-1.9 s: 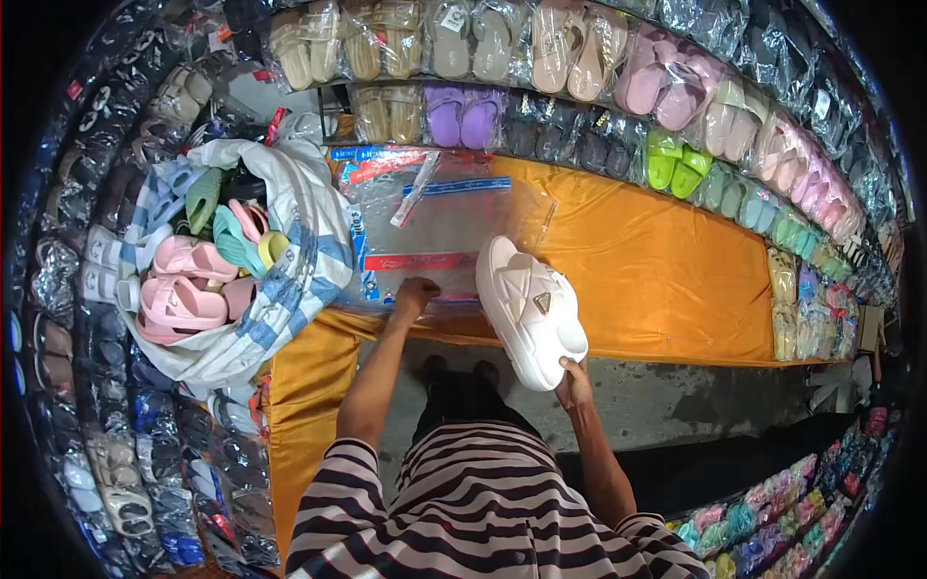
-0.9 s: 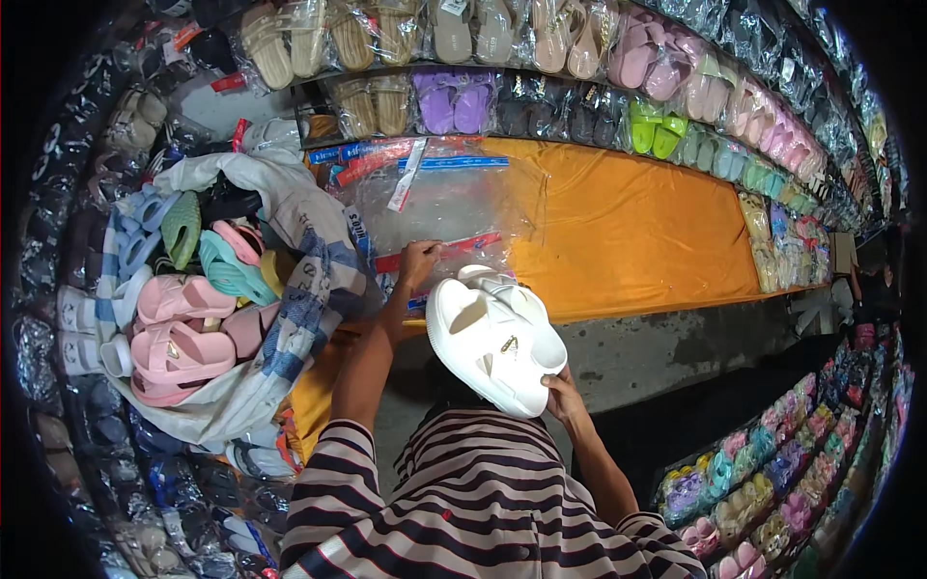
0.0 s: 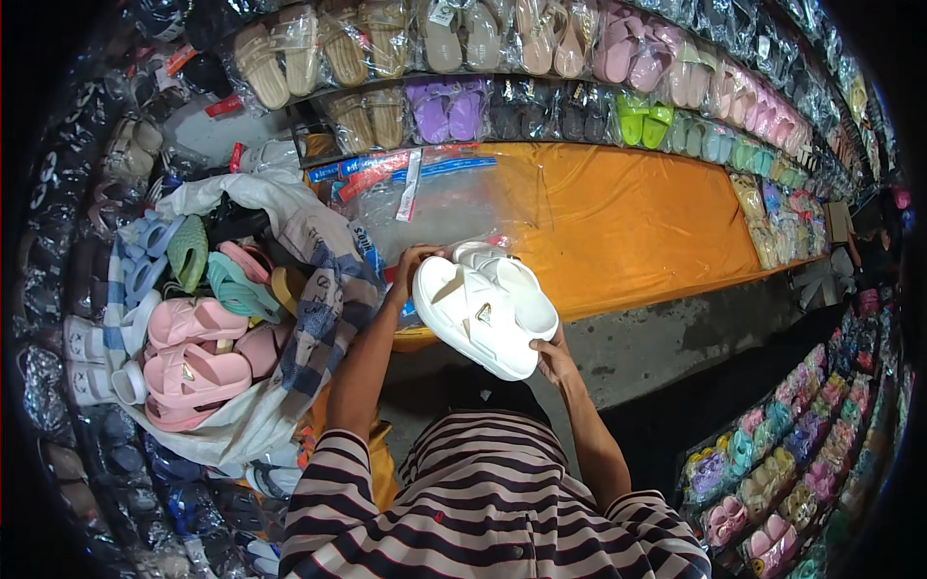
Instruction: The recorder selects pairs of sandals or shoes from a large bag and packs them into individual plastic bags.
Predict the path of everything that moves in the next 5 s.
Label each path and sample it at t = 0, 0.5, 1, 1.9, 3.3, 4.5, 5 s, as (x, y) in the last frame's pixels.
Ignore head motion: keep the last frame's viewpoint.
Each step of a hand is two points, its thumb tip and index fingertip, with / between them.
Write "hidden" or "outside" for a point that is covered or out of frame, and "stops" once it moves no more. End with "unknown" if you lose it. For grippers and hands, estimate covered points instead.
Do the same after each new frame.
pair of white sandals: (485, 308) (496, 292) (503, 292) (489, 284) (459, 283) (452, 276) (451, 273)
left hand: (439, 259)/(445, 251) (443, 253)/(445, 241) (446, 264)/(447, 253) (463, 288)/(465, 281) (407, 278)/(412, 276) (400, 273)/(409, 279) (402, 277)/(404, 275)
right hand: (530, 347)/(543, 309) (538, 321)/(550, 289) (540, 318)/(552, 296) (512, 316)/(534, 305) (481, 266)/(492, 240) (480, 259)/(484, 232) (478, 252)/(485, 232)

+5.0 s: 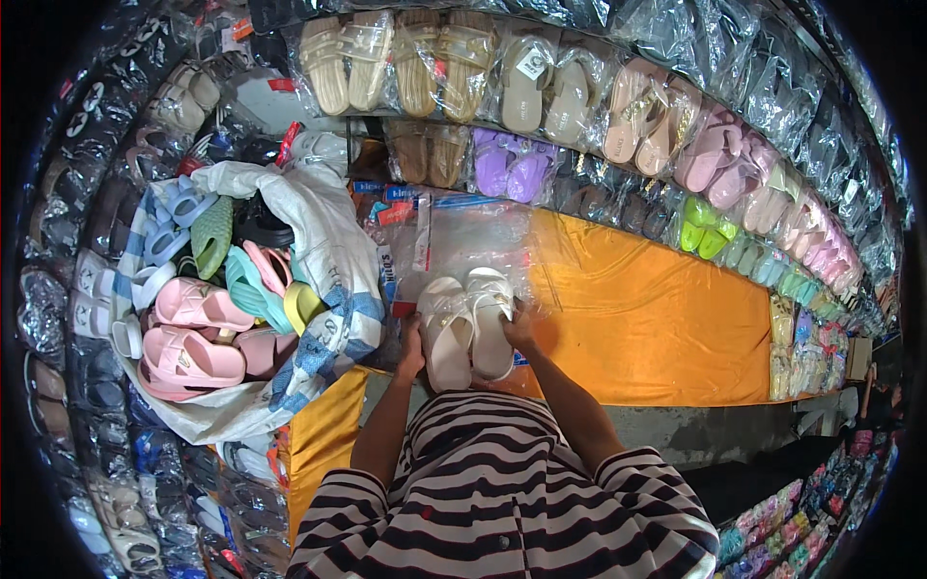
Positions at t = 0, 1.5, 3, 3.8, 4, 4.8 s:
clear plastic bag with blue header: (471, 268) (470, 273) (471, 281) (467, 286) stops
left hand: (417, 317)/(421, 312) (431, 324)/(412, 316) (425, 320)/(423, 322) (447, 375)/(421, 315) (451, 370)/(422, 309) (433, 336)/(422, 323)
right hand: (499, 315)/(513, 296) (502, 311)/(520, 296) (504, 309)/(515, 306) (482, 360)/(501, 300) (482, 358)/(500, 303) (486, 336)/(516, 308)

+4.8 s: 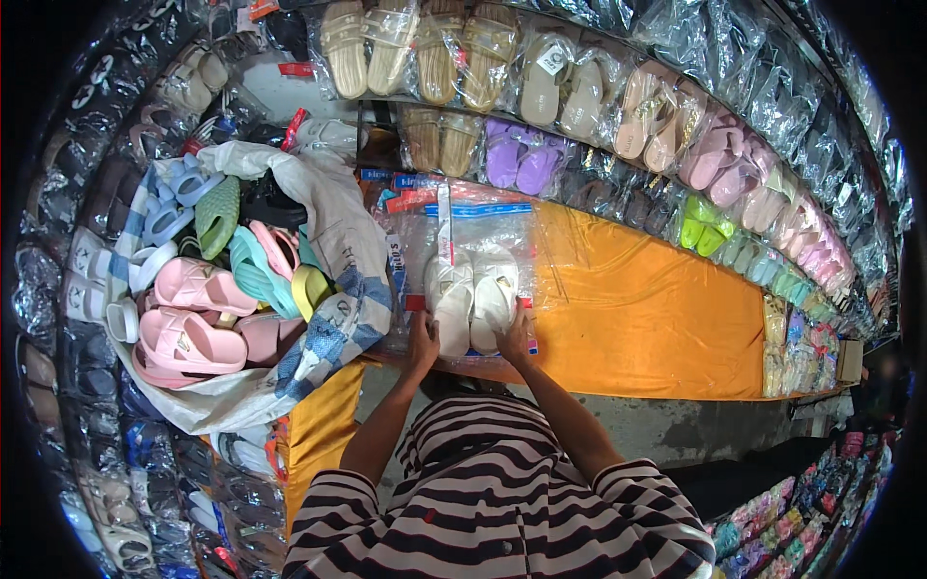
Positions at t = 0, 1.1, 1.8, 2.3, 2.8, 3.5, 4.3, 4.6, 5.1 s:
pair of white sandals: (471, 298) (477, 302) (477, 301) (479, 297) (477, 299) (478, 291) (481, 279) stops
left hand: (438, 325)/(428, 311) (457, 365)/(438, 326) (463, 359)/(437, 322) (470, 351)/(436, 310) (465, 354)/(445, 331) (468, 351)/(436, 307) (456, 335)/(443, 328) (439, 341)/(438, 334) (455, 324)/(427, 324)
right hand: (491, 326)/(521, 298) (493, 327)/(515, 304) (509, 310)/(524, 305) (492, 342)/(515, 298) (489, 345)/(512, 320) (486, 343)/(502, 323) (498, 333)/(510, 313) (513, 343)/(520, 320) (505, 333)/(519, 317)

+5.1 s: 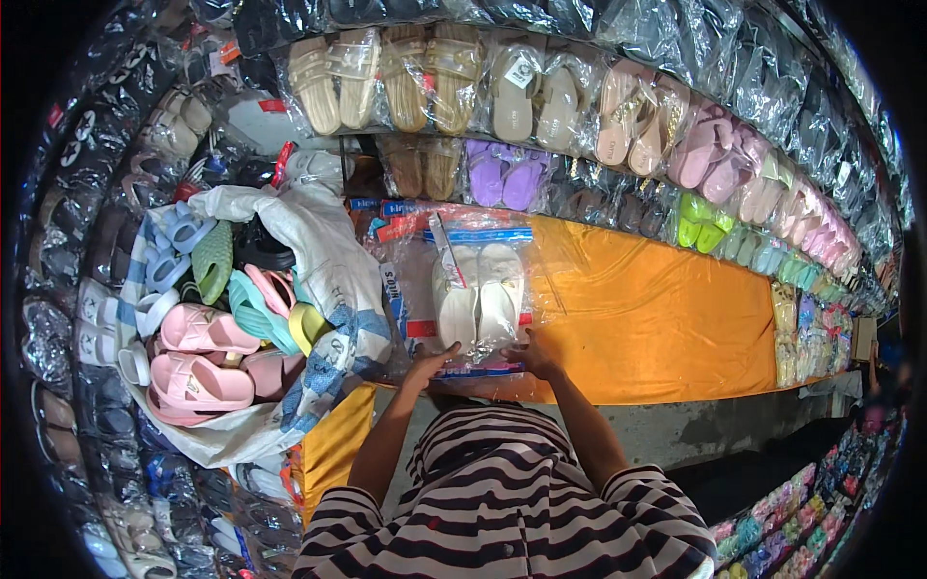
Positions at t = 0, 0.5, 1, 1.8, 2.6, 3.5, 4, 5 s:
pair of white sandals: (478, 297) (477, 300) (477, 301) (476, 294) (480, 293) (474, 325) (487, 343) (598, 411)
clear plastic bag with blue header: (479, 295) (478, 295) (477, 295) (478, 291) (480, 290) (474, 322) (487, 340) (601, 406)
left hand: (454, 346)/(429, 346) (457, 361)/(438, 343) (449, 361)/(436, 340) (444, 338)/(445, 334) (457, 349)/(448, 334) (450, 388)/(440, 357) (460, 414)/(449, 379) (548, 460)/(550, 417)
right hand: (504, 351)/(519, 333) (498, 358)/(512, 333) (508, 348)/(509, 334) (514, 340)/(504, 338) (498, 335)/(502, 339) (510, 375)/(508, 363) (520, 406)/(523, 381) (598, 471)/(603, 451)

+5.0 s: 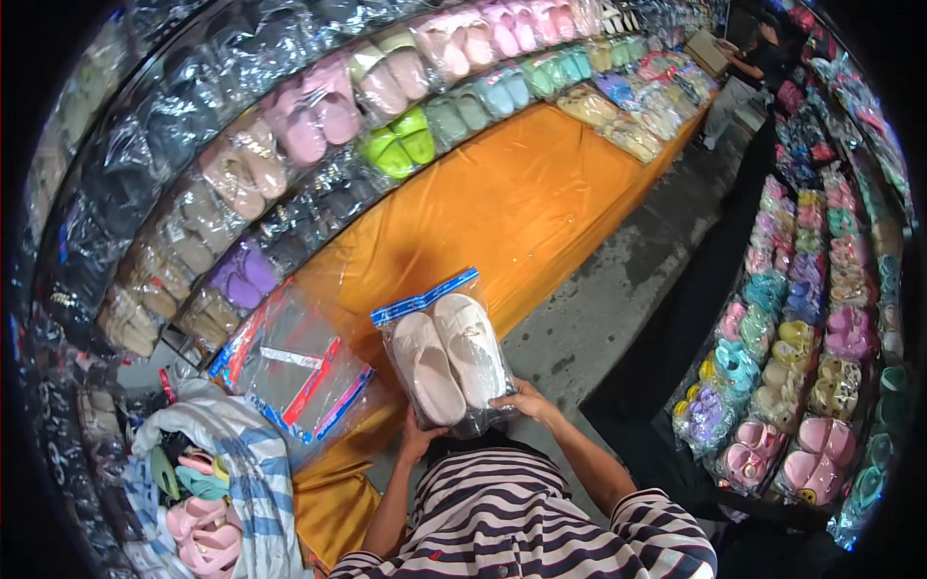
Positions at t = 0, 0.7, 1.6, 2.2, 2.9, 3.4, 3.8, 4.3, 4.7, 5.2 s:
pair of white sandals: (448, 359) (500, 274) (563, 218) (596, 187) (603, 149) (608, 142) (593, 134) (577, 128) (568, 133) (572, 124)
clear plastic bag with blue header: (445, 353) (499, 271) (562, 214) (595, 185) (602, 147) (606, 141) (591, 133) (576, 128) (568, 133) (572, 124)
left hand: (448, 429)/(421, 397) (484, 350)/(466, 312) (545, 286)/(522, 256) (587, 243)/(564, 221) (611, 198)/(586, 185) (630, 189)/(602, 181) (614, 176)/(584, 169) (597, 170)/(568, 162) (586, 172)/(561, 167) (598, 170)/(587, 159)
right hand: (492, 404)/(491, 382) (533, 334)/(537, 327) (591, 267)/(589, 256) (621, 233)/(619, 229) (633, 182)/(628, 183) (640, 171)/(632, 171) (626, 159)/(619, 159) (608, 148)/(600, 148) (595, 154)/(591, 141) (602, 153)/(593, 144)

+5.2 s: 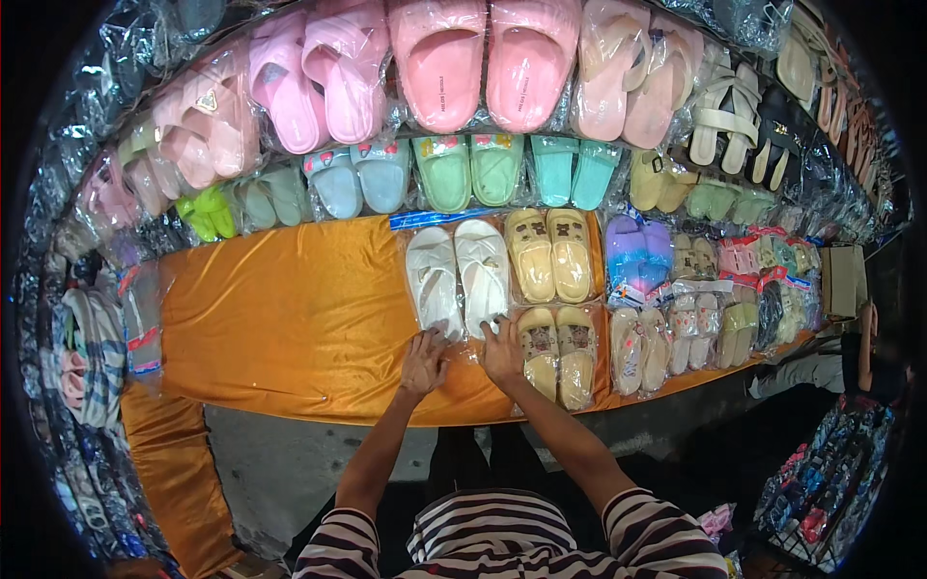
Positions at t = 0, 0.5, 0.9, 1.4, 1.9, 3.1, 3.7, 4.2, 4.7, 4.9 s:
pair of white sandals: (458, 279) (458, 279) (458, 265) (457, 257) (456, 261) (456, 261) (456, 261) hidden hidden hidden
clear plastic bag with blue header: (456, 281) (457, 279) (458, 267) (457, 260) (455, 268) (455, 268) (455, 268) hidden hidden hidden
left hand: (448, 362)/(446, 339) (446, 354)/(447, 337) (444, 333)/(447, 319) (446, 319)/(448, 305) (439, 393)/(432, 366) (457, 521)/(457, 517) (372, 515)/(376, 513) (344, 512)/(352, 509) (275, 493)/(280, 490) (270, 494)/(275, 491)
right hand: (485, 343)/(486, 322) (483, 342)/(487, 325) (490, 324)/(491, 312) (490, 311)/(491, 300) (477, 410)/(479, 392) (511, 410)/(521, 412) (369, 430)/(371, 425) (332, 407)/(335, 401) (262, 408)/(268, 407) (255, 398)/(258, 397)

